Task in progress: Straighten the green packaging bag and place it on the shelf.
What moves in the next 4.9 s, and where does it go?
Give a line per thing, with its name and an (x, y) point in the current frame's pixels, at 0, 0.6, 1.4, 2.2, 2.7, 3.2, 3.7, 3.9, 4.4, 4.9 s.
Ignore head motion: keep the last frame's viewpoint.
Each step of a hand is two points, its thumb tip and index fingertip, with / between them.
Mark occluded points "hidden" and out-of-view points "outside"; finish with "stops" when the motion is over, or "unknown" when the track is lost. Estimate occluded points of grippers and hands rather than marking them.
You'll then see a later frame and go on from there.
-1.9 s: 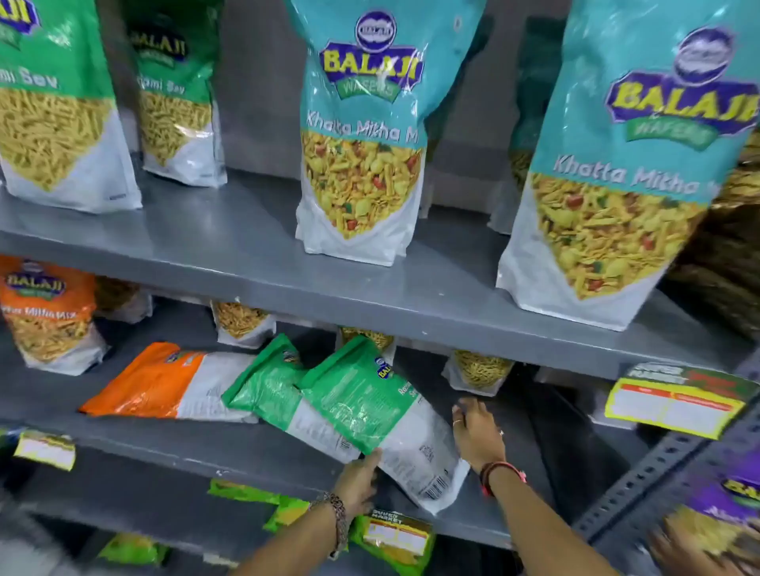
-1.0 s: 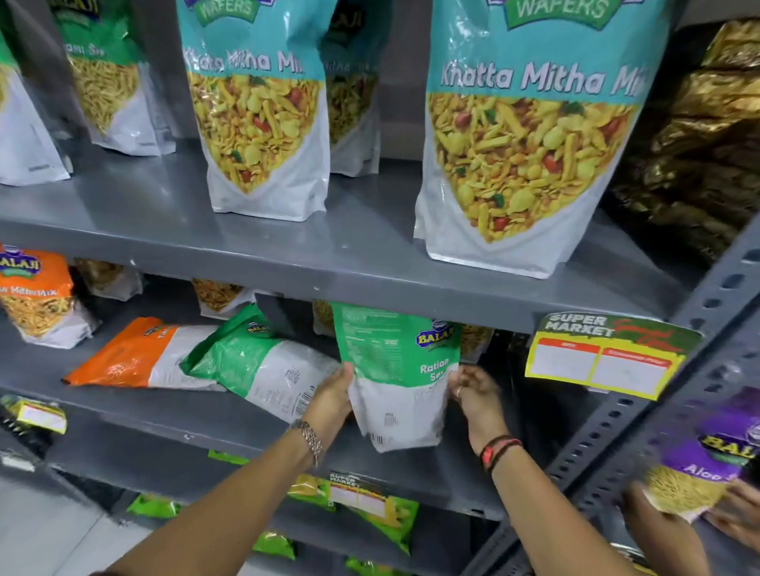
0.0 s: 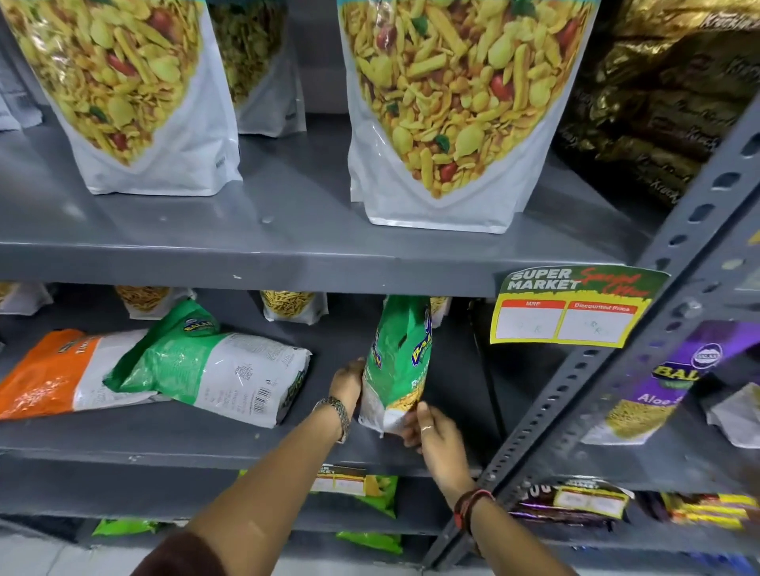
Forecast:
green Balaji Ratlami Sev bag: (398, 362) (398, 357) (447, 357) stops
green Balaji Ratlami Sev bag: (214, 366) (214, 366) (214, 366) (241, 371) (253, 363) (281, 355) (291, 365) (292, 361) (289, 355) (302, 344)
left hand: (362, 364)/(379, 375) (371, 412)/(367, 406) (341, 416)/(353, 410) (202, 388)/(217, 390) (196, 353)/(187, 367) (201, 385)/(199, 385) (255, 359)/(272, 368) (239, 386)/(251, 380) (243, 396)/(254, 393) (235, 348)/(265, 357)
right hand: (420, 404)/(406, 425) (447, 339)/(408, 348) (424, 438)/(416, 420) (261, 340)/(272, 346) (300, 382)/(281, 366) (314, 361)/(300, 367) (285, 401)/(258, 417) (306, 391)/(275, 412) (322, 336)/(305, 342) (326, 387)/(318, 381)

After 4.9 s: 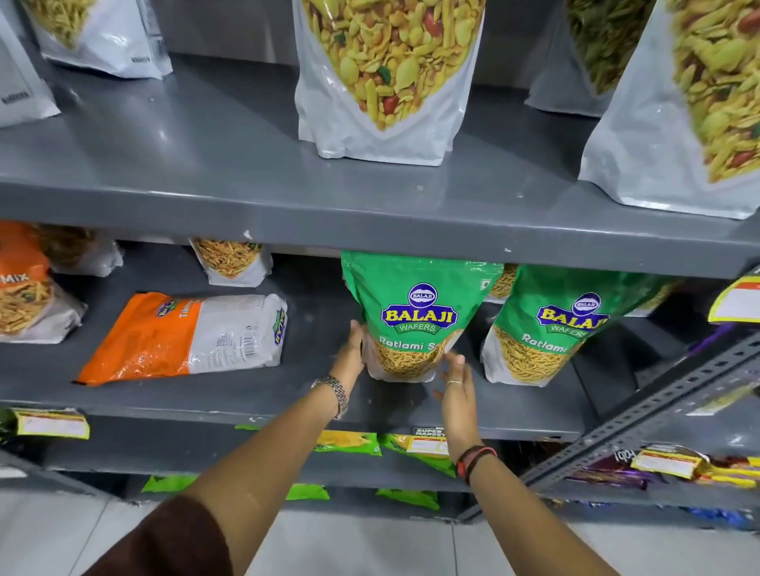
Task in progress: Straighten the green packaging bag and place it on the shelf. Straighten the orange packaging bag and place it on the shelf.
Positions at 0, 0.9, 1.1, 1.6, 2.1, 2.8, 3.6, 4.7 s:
orange Balaji Tikha Mitha Mix bag: (185, 337) (189, 335) (181, 335) (160, 350) (167, 301) (223, 319) (223, 311) (225, 297)
left hand: (354, 318)/(371, 328) (176, 375)/(188, 379) (174, 385)/(173, 385) (158, 390)/(140, 393) (126, 309)/(99, 296) (199, 344)/(214, 350) (204, 358)/(209, 350) outside
right hand: (458, 357)/(440, 352) (222, 283)/(243, 288) (211, 292)/(218, 306) (211, 317)/(201, 326) (243, 319)/(229, 312) (244, 353)/(228, 361) (273, 280)/(240, 300) (91, 348)/(118, 328)

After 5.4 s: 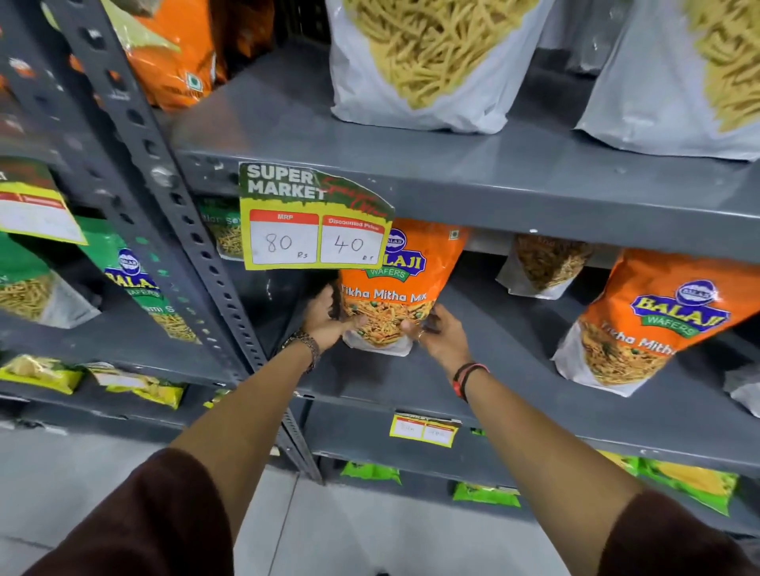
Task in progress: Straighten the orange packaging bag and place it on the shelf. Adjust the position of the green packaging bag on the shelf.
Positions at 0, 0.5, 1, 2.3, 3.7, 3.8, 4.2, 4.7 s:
green Balaji Ratlami Sev bag: (745, 386) (745, 386) (745, 386) (745, 386) outside outside outside outside
orange Balaji Tikha Mitha Mix bag: (655, 321) (655, 321) (655, 321) (597, 320) stops
orange Balaji Tikha Mitha Mix bag: (392, 285) (374, 290) stops
left hand: (369, 321)/(349, 289) (379, 364)/(360, 361) (572, 372)/(540, 331) (576, 357)/(535, 321) outside outside outside/(751, 340) outside/(705, 370)
right hand: (398, 319)/(413, 306) (450, 353)/(457, 335) (652, 392)/(680, 384) (600, 355)/(617, 330) outside outside outside outside

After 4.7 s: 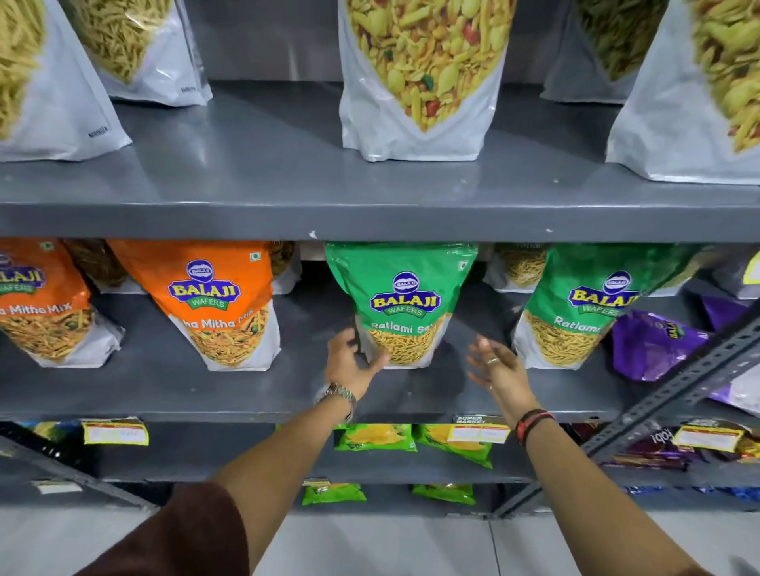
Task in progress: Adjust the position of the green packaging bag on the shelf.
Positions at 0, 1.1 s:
green Balaji Ratlami Sev bag: (589, 306) (544, 305)
left hand: (388, 356)/(358, 335) (549, 369)/(512, 333)
right hand: (481, 345)/(472, 343) (596, 334)/(591, 321)

